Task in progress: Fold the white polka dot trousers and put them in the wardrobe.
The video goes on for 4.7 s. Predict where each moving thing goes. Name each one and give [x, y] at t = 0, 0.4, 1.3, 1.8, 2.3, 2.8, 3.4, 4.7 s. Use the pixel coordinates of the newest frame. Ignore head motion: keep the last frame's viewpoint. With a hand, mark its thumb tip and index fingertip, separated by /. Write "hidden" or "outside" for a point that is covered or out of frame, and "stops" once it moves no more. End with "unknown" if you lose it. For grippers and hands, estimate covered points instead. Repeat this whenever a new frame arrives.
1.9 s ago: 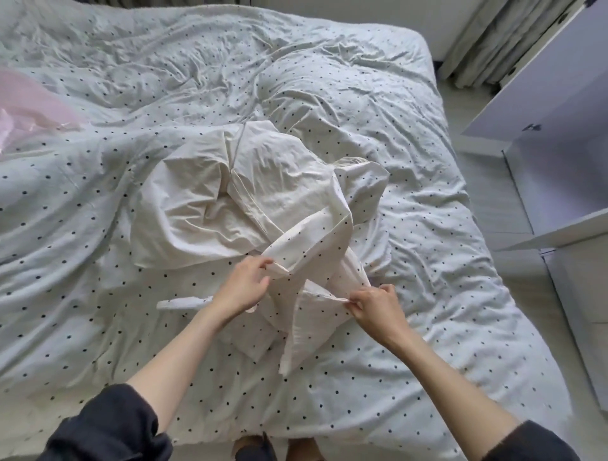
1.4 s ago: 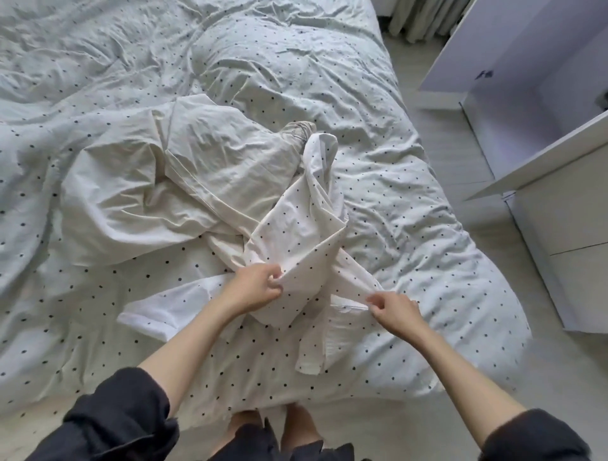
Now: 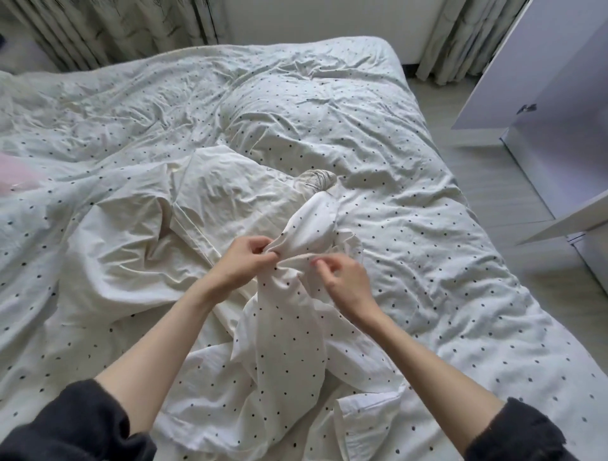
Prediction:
white polka dot trousers: [295, 333] [285, 338] [294, 310] [294, 286] [281, 258] [292, 272] [257, 271] outside
left hand: [277, 256]/[286, 257] [242, 270]/[231, 284] [225, 197]/[225, 194] [250, 154]/[244, 154] [118, 37]/[146, 7] [186, 135]/[193, 49] outside unknown
right hand: [313, 259]/[309, 259] [303, 245]/[301, 243] [321, 198]/[328, 203] [273, 121]/[278, 107] [276, 158]/[284, 160] [265, 133]/[294, 152] [332, 237]/[339, 230] unknown

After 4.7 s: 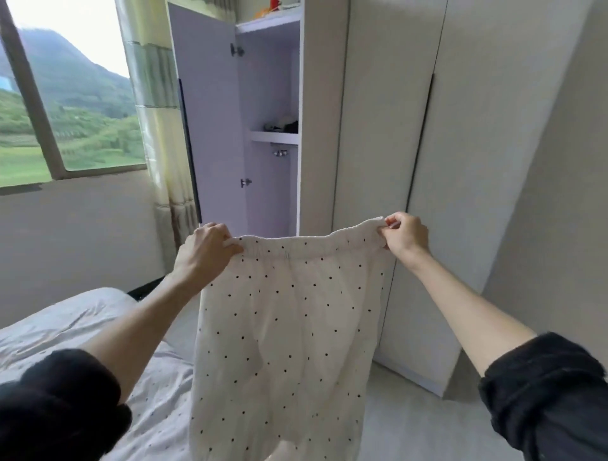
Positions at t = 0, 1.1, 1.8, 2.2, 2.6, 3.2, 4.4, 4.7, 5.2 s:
white polka dot trousers: [285, 366] [389, 247] outside outside outside outside outside outside outside
left hand: [241, 240]/[228, 241] [294, 170]/[296, 163] outside outside outside outside outside outside outside/[230, 453]
right hand: [380, 226]/[380, 225] [440, 155]/[439, 154] outside outside outside outside [361, 448]/[350, 443] [349, 456]/[339, 450] [280, 417]/[272, 407]

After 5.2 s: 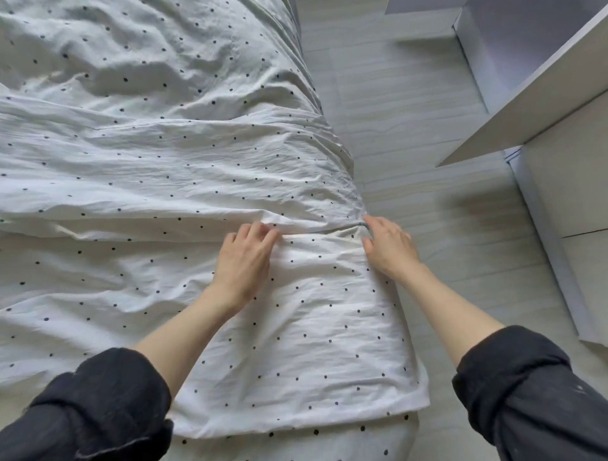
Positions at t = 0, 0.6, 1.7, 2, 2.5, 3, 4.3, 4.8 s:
white polka dot trousers: [171, 242] [136, 232] [97, 264] [31, 276] outside outside [74, 183] [122, 186]
left hand: [257, 249]/[273, 230] [233, 127]/[234, 129] outside outside outside outside [69, 192]/[77, 162] [178, 195]/[200, 172]
right hand: [364, 236]/[363, 213] [404, 103]/[397, 105] [92, 373]/[101, 328] outside outside outside [259, 276]/[262, 226] [387, 202]/[379, 197]

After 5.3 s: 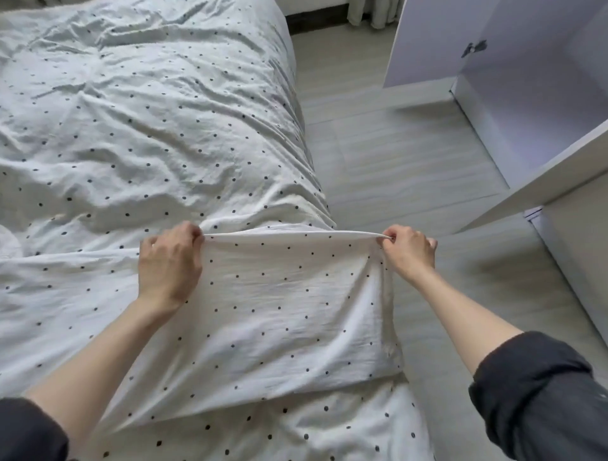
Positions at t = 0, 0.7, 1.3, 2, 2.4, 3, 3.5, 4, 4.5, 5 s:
white polka dot trousers: [161, 328] [131, 332] [50, 344] outside outside outside outside outside outside outside
left hand: [195, 237]/[194, 239] [121, 261]/[120, 259] outside outside outside outside outside outside outside outside
right hand: [385, 235]/[381, 238] [271, 289]/[277, 259] outside outside outside outside outside outside outside outside

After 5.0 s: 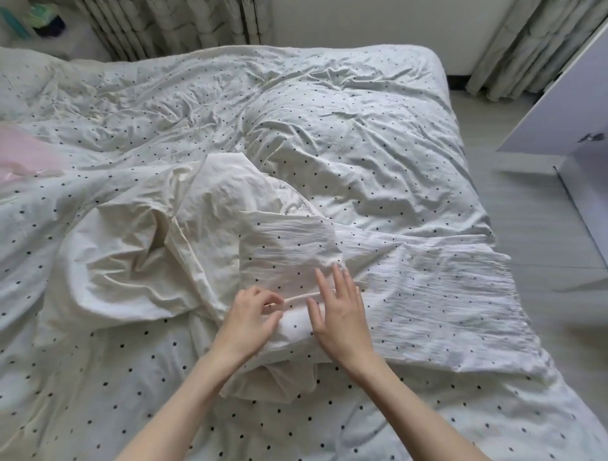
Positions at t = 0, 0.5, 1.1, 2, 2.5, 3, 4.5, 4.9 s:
white polka dot trousers: [366, 295] [353, 300] [316, 298] [316, 305] [319, 304] [311, 303] [367, 297] [363, 293]
left hand: [282, 306]/[284, 295] [255, 325]/[249, 300] [263, 339]/[252, 313] [227, 339]/[235, 360] [217, 339]/[224, 330] [215, 357]/[219, 357] [341, 211]/[340, 211] [322, 221]/[316, 203]
right hand: [309, 293]/[316, 261] [276, 295]/[281, 260] [253, 218]/[265, 224] [276, 204]/[280, 219] [274, 207]/[276, 219] [269, 205]/[269, 211] [333, 352]/[337, 373] [351, 329]/[356, 334]

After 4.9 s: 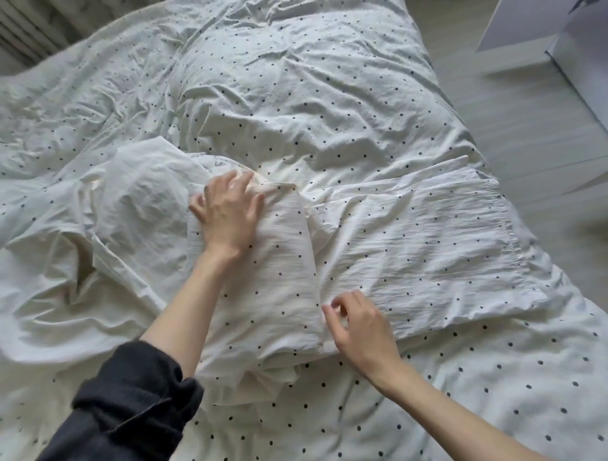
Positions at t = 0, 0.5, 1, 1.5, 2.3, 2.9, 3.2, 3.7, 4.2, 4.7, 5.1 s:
white polka dot trousers: [328, 261] [311, 275] [406, 263] [409, 265] [411, 254] [411, 254] [420, 301] [424, 308] [396, 314] [391, 307] [386, 296]
left hand: [261, 191]/[250, 171] [199, 279]/[196, 264] [411, 254]/[405, 238] [353, 263]/[333, 247] [411, 277]/[404, 248] [400, 270]/[371, 228] [429, 340]/[382, 302] [402, 298]/[356, 280] [347, 288]/[334, 280] [333, 284]/[339, 290] [324, 264]/[322, 260]
right hand: [321, 305]/[329, 309] [247, 284]/[256, 253] [417, 247]/[400, 243] [393, 281]/[402, 248] [458, 222]/[435, 233] [424, 315]/[427, 282] [473, 355]/[458, 335] [460, 291]/[459, 299] [439, 297]/[445, 304] [419, 287]/[414, 283] [428, 271]/[404, 259]

